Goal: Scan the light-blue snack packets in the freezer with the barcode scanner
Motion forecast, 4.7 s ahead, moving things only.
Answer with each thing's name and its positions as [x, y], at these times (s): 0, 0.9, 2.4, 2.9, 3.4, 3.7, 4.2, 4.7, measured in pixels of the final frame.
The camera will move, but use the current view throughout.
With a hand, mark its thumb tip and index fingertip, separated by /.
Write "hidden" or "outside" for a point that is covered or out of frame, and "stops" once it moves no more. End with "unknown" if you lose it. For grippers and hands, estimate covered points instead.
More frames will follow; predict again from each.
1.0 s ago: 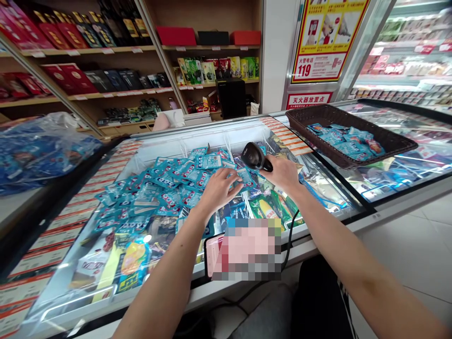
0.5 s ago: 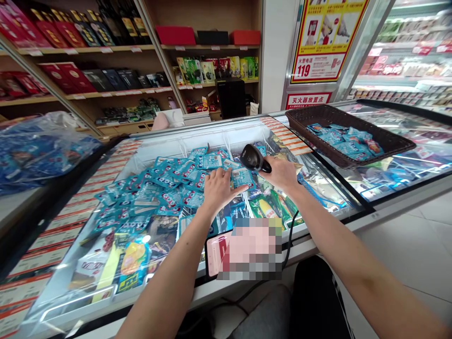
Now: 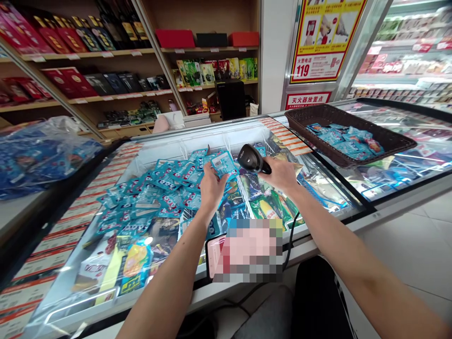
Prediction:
black barcode scanner: [253, 159] [241, 171] [264, 150] [267, 148] [267, 148] [265, 150] [262, 152] [258, 154]
light-blue snack packet: hidden hidden [259, 167] [259, 167] [259, 167] [255, 169] [249, 171] [227, 159]
left hand: [228, 176]/[214, 163] [222, 177]/[213, 164] [221, 175]/[223, 162] [238, 180]/[238, 173] [261, 178]/[260, 172] [250, 177]/[242, 179] [244, 181]/[237, 173] [225, 169]/[218, 165]
right hand: [259, 172]/[262, 164] [250, 183]/[250, 176] [267, 162]/[272, 157] [269, 160]/[275, 156] [270, 159]/[274, 156] [268, 161]/[273, 157] [266, 164]/[270, 159] [263, 167]/[267, 159]

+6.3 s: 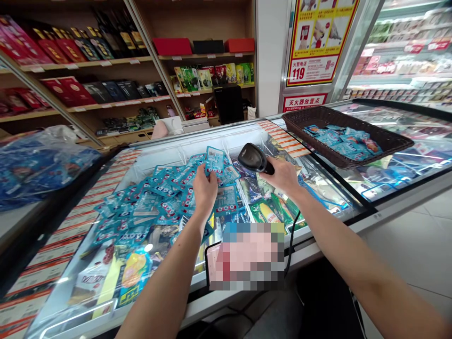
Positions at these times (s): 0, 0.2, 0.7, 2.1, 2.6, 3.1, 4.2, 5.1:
black barcode scanner: [255, 159] [257, 157] [258, 156] [267, 147] [259, 152] [251, 165] [246, 174] [250, 169]
light-blue snack packet: hidden hidden hidden [251, 160] [238, 162] [221, 167] [220, 168] [224, 171]
left hand: [215, 172]/[207, 164] [209, 172]/[201, 163] [238, 185]/[238, 168] [252, 166]/[247, 160] [235, 161]/[229, 157] [213, 169]/[210, 167] [215, 171]/[213, 168] [218, 171]/[213, 164]
right hand: [261, 172]/[264, 163] [262, 170]/[266, 162] [264, 169]/[267, 162] [270, 158]/[274, 156] [263, 165]/[268, 159] [257, 176]/[258, 168] [256, 184]/[256, 175] [258, 180]/[260, 173]

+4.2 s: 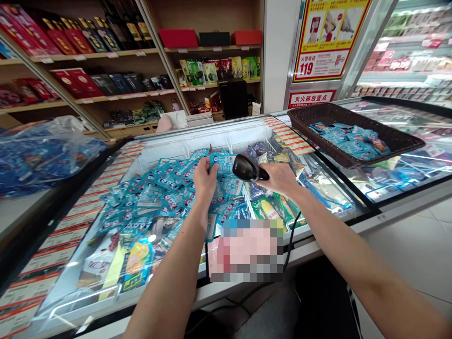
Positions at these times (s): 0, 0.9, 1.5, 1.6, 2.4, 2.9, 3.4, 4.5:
black barcode scanner: [249, 169] [253, 165] [259, 163] [258, 162] [259, 155] hidden hidden hidden
light-blue snack packet: [222, 163] [226, 166] [230, 167] [230, 168] hidden hidden hidden hidden
left hand: [217, 166]/[216, 162] [220, 166]/[216, 159] [228, 169]/[222, 159] [228, 168]/[223, 158] [223, 153]/[218, 129] [217, 171]/[190, 123] unknown
right hand: [258, 180]/[258, 171] [260, 176]/[262, 169] [260, 175]/[266, 166] [259, 176]/[266, 164] [263, 155]/[266, 132] [252, 176]/[249, 130] [238, 177]/[243, 192] [268, 156]/[250, 205]

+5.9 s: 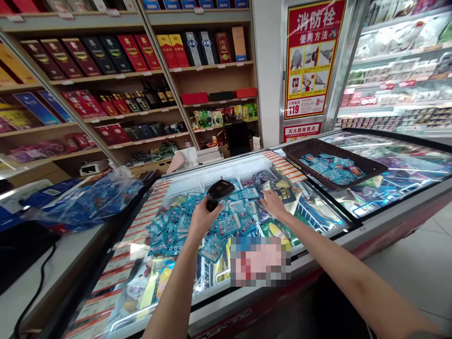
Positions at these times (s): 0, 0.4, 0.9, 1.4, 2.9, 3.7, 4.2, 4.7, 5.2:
black barcode scanner: [219, 192] [229, 196] [235, 193] [247, 201] [251, 202] [245, 202] stops
light-blue snack packet: [251, 193] [248, 191] [260, 191] [259, 189] [261, 190] [277, 187] stops
left hand: [224, 205]/[219, 202] [228, 204]/[224, 204] [233, 202]/[230, 199] [240, 209]/[241, 203] [243, 211]/[243, 204] [238, 210]/[238, 204] [236, 208]/[236, 203] stops
right hand: [262, 198]/[261, 191] [250, 198]/[253, 185] [264, 193]/[266, 186] [265, 190]/[263, 185] [267, 194]/[264, 190] [283, 189]/[288, 182] [279, 188]/[285, 183] [254, 207]/[255, 198] [261, 197]/[262, 190]

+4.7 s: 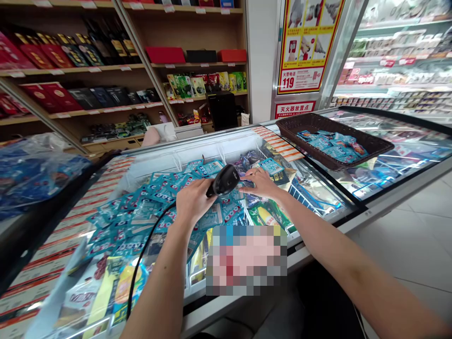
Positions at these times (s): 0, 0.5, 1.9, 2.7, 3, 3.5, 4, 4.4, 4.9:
black barcode scanner: [224, 181] [224, 181] [231, 184] [229, 183] [226, 182] [224, 183] [215, 178] [200, 181] [199, 182]
light-blue snack packet: [241, 186] [241, 178] [243, 174] [245, 171] [261, 168] [263, 167] [264, 164] [262, 170] [262, 170]
left hand: [214, 191]/[214, 183] [215, 191]/[215, 182] [220, 193]/[221, 184] [219, 193]/[220, 184] [215, 192]/[216, 184] [213, 192]/[214, 183] [205, 189]/[207, 179] [193, 193]/[191, 183] [192, 195]/[191, 186]
right hand: [240, 191]/[241, 180] [249, 178]/[250, 170] [251, 173]/[250, 164] [255, 172]/[254, 162] [271, 169]/[272, 160] [263, 173]/[263, 168] [261, 172]/[260, 168] [238, 184]/[237, 181] [230, 194]/[234, 185]

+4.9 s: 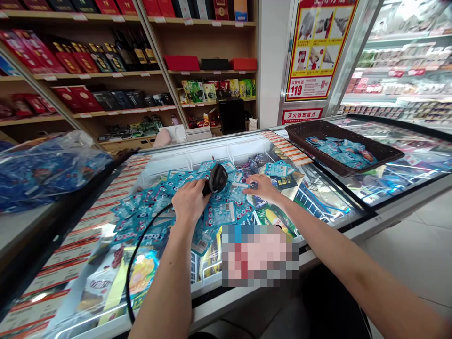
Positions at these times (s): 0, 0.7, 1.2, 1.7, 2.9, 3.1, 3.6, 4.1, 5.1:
black barcode scanner: [215, 180] [231, 184] [235, 183] [237, 184] [231, 183] stops
light-blue snack packet: [241, 186] [253, 173] [255, 172] [255, 172] [275, 170] stops
light-blue snack packet: hidden hidden hidden hidden hidden hidden [244, 204] [244, 204] [257, 179]
left hand: [209, 191]/[207, 183] [222, 194]/[222, 185] [225, 193]/[225, 185] [227, 193]/[227, 185] [222, 193]/[222, 185] stops
right hand: [243, 192]/[247, 185] [258, 175]/[263, 172] [258, 175]/[263, 172] [258, 175]/[263, 173] [274, 172]/[278, 166] [270, 177]/[272, 171] [261, 181]/[261, 179] [245, 208]/[243, 189] [261, 186]/[262, 173]

